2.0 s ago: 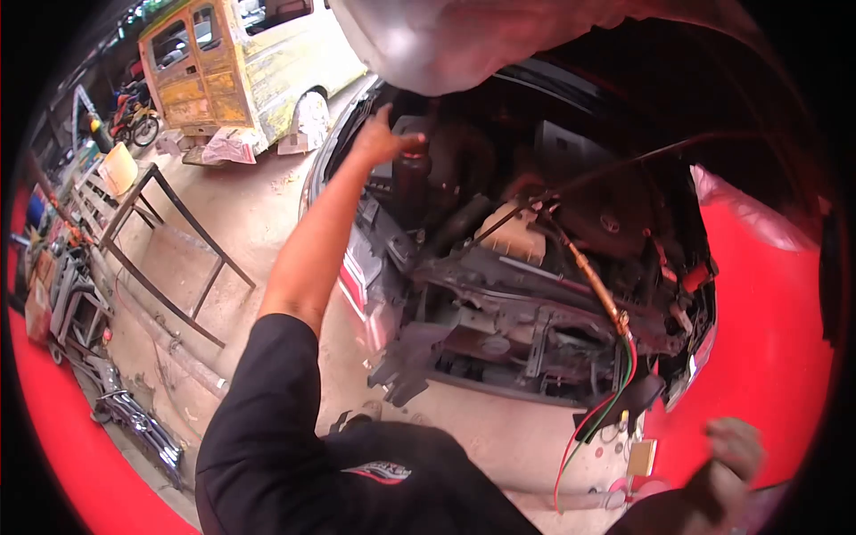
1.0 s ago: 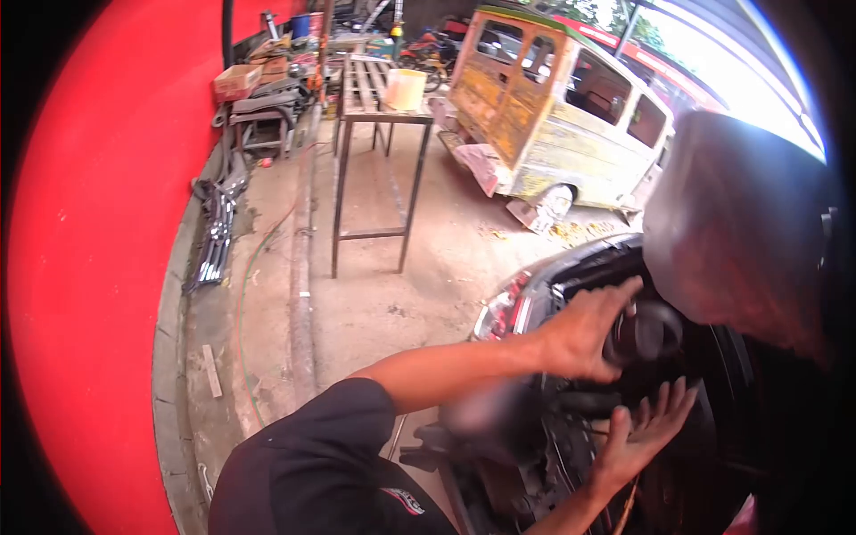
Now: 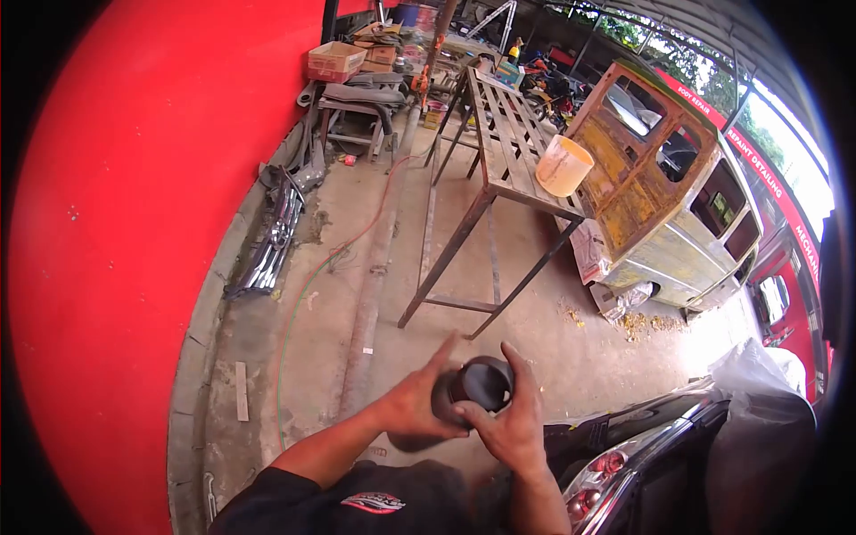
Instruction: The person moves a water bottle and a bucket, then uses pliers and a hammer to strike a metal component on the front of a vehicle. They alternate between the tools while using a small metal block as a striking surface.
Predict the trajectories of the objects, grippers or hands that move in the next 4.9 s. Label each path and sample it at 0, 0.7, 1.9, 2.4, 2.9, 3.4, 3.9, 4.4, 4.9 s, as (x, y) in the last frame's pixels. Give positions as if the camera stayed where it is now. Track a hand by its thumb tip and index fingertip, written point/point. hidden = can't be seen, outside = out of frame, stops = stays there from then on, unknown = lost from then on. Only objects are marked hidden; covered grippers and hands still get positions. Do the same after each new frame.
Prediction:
black water bottle: (471, 391) (442, 248) (507, 124) (494, 123) hidden hidden hidden hidden hidden
left hand: (460, 440)/(457, 341) (479, 259)/(428, 189) (515, 100)/(503, 106) (511, 110)/(506, 114) (601, 121)/(599, 105) (701, 398)/(726, 387) outside outside outside
right hand: (461, 409)/(505, 351) (579, 284)/(545, 262) (509, 379)/(503, 386) (486, 379)/(478, 395) (496, 426)/(493, 431) outside/(653, 515) outside outside outside

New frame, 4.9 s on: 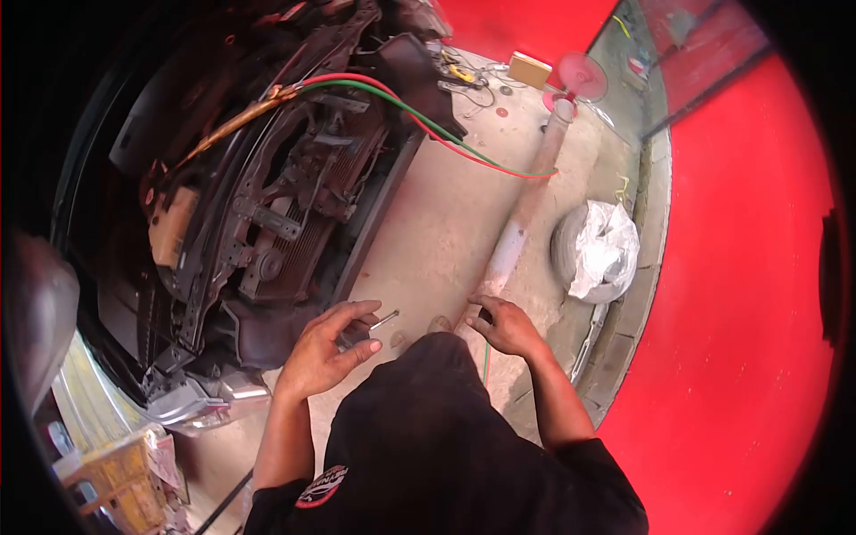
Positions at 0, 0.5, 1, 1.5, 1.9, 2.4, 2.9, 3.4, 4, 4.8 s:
left hand: (380, 348)/(377, 307) (490, 213)/(489, 192) (511, 145)/(503, 139) (483, 93)/(473, 94) (471, 178)/(457, 188) (530, 282)/(531, 286) (499, 295)/(499, 304) (532, 250)/(535, 257) (467, 238)/(462, 247) (492, 119)/(481, 128)
right hand: (471, 323)/(475, 302) (531, 238)/(532, 230) (728, 38)/(698, 12) outside outside outside (470, 179)/(445, 197) (492, 91)/(466, 102) (513, 66)/(499, 70) outside

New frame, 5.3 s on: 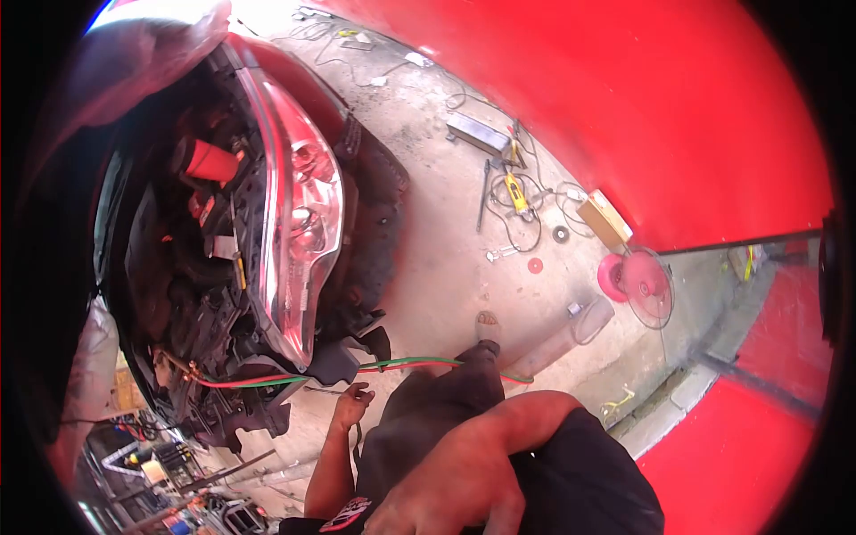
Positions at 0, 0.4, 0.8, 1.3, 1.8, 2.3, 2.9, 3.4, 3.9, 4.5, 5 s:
left hand: (373, 394)/(366, 387) (365, 418)/(361, 414) (346, 441)/(345, 436) (324, 479)/(329, 478) (333, 497)/(341, 496) (323, 507)/(330, 507) (278, 494)/(283, 493) (247, 488)/(251, 489) (190, 426)/(193, 425) (176, 412)/(180, 413) (179, 428)/(183, 429)
right hand: outside outside outside outside (176, 522)/outside (200, 522)/(209, 532) (211, 497)/(214, 495) (178, 468)/(182, 463) (160, 441)/(162, 436) (139, 405)/(141, 402) (144, 415)/(146, 413)

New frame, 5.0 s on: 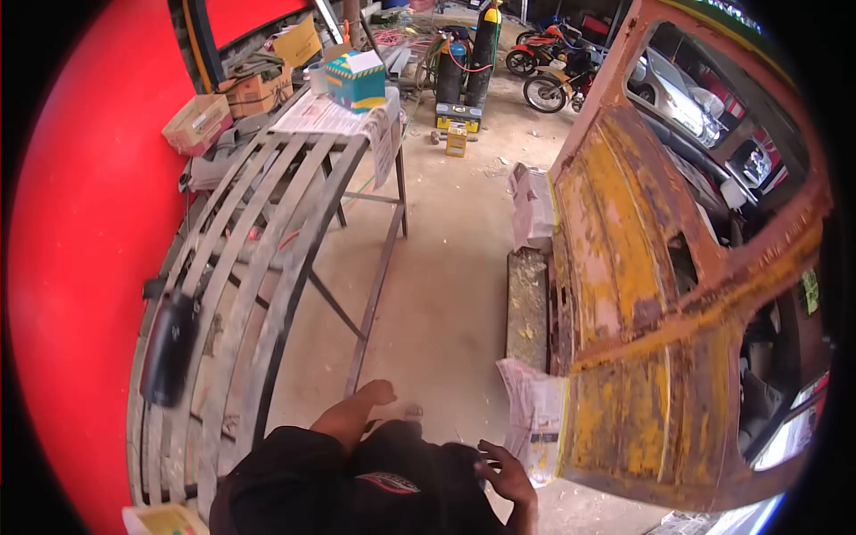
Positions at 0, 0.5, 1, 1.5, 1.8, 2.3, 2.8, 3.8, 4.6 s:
yellow-handled locking pliers: hidden hidden hidden (595, 128) (595, 128) (595, 128) (595, 132) (494, 74) (467, 99)
left hand: (394, 399)/(387, 394) (441, 263)/(434, 263) (456, 173)/(450, 176) (458, 126)/(454, 128) (451, 118)/(449, 121) (497, 98)/(493, 100) (500, 116)/(496, 118) (483, 69)/(486, 73) (461, 91)/(459, 104)
right hand: (476, 467)/(484, 445) (511, 245)/(508, 238) (514, 158)/(515, 164) (521, 132)/(520, 143) (541, 100)/(539, 108) (572, 106)/(573, 115) (596, 136)/(598, 135) (495, 76)/(486, 68) (460, 95)/(457, 101)

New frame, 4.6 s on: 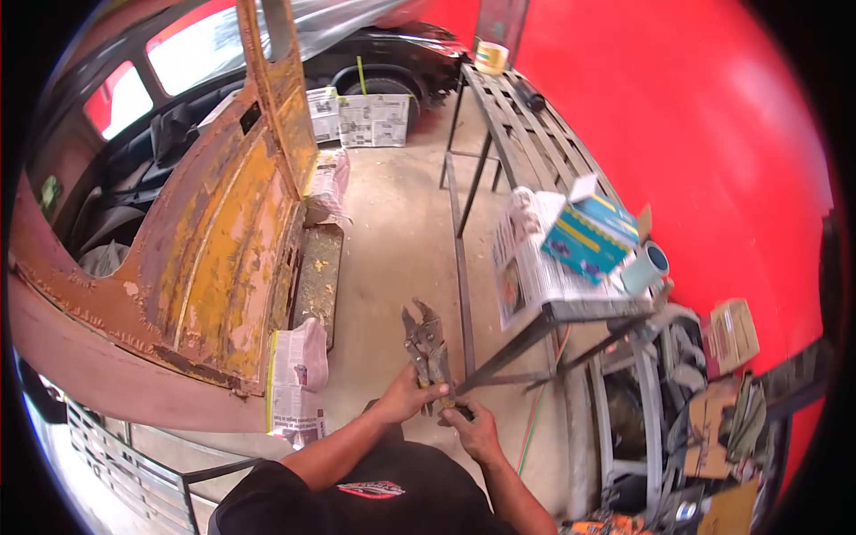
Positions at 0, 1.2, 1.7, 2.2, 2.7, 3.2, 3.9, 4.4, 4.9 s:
yellow-handled locking pliers: (429, 358) (365, 113) (370, 75) (396, 49) (426, 47) (473, 53) (500, 49) (496, 45) (481, 49)
left hand: (447, 388)/(442, 361) (371, 122)/(376, 117) (372, 76)/(374, 76) (396, 49)/(404, 51) (428, 43)/(432, 46) (469, 46)/(472, 50) (501, 47)/(503, 50) (499, 43)/(502, 45) (482, 49)/(485, 50)
right hand: (446, 411)/(447, 404) (386, 125)/(376, 133) (393, 88)/(387, 94) (413, 62)/(406, 66) (437, 62)/(430, 62) (474, 63)/(468, 61) (509, 57)/(504, 56) (510, 52)/(506, 52) (492, 51)/(491, 54)

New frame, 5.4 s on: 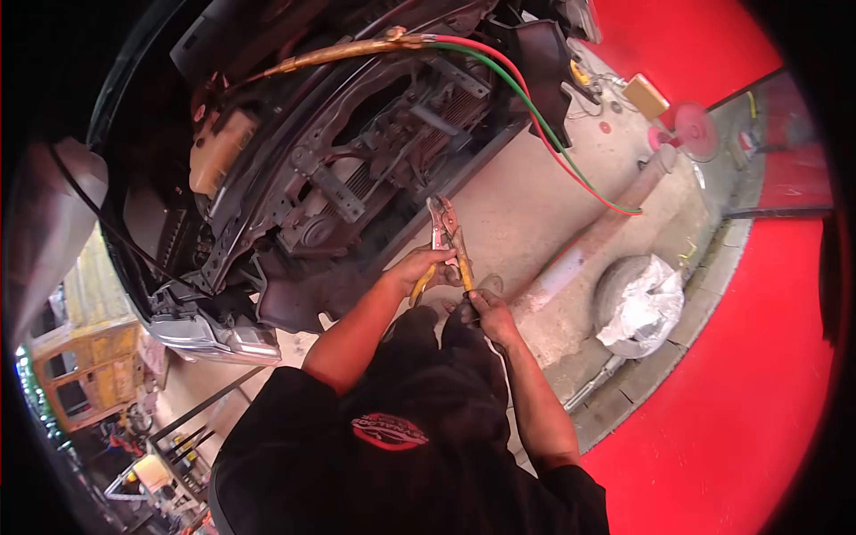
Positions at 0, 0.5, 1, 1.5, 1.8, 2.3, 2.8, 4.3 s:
yellow-handled locking pliers: (447, 243) (451, 223) (457, 217) (458, 219) (466, 221) stops
left hand: (452, 252)/(463, 256) (473, 230)/(463, 213) (483, 228)/(468, 206) (482, 224)/(473, 205) (482, 222)/(477, 203) (481, 229)/(487, 219) (477, 216)/(489, 218) (471, 212)/(482, 213)
right hand: (473, 291)/(466, 300) (485, 270)/(479, 274) (512, 245)/(499, 262) (508, 262)/(504, 262) (518, 251)/(505, 268) (509, 256)/(499, 267) (511, 257)/(513, 268) (508, 262)/(510, 264)

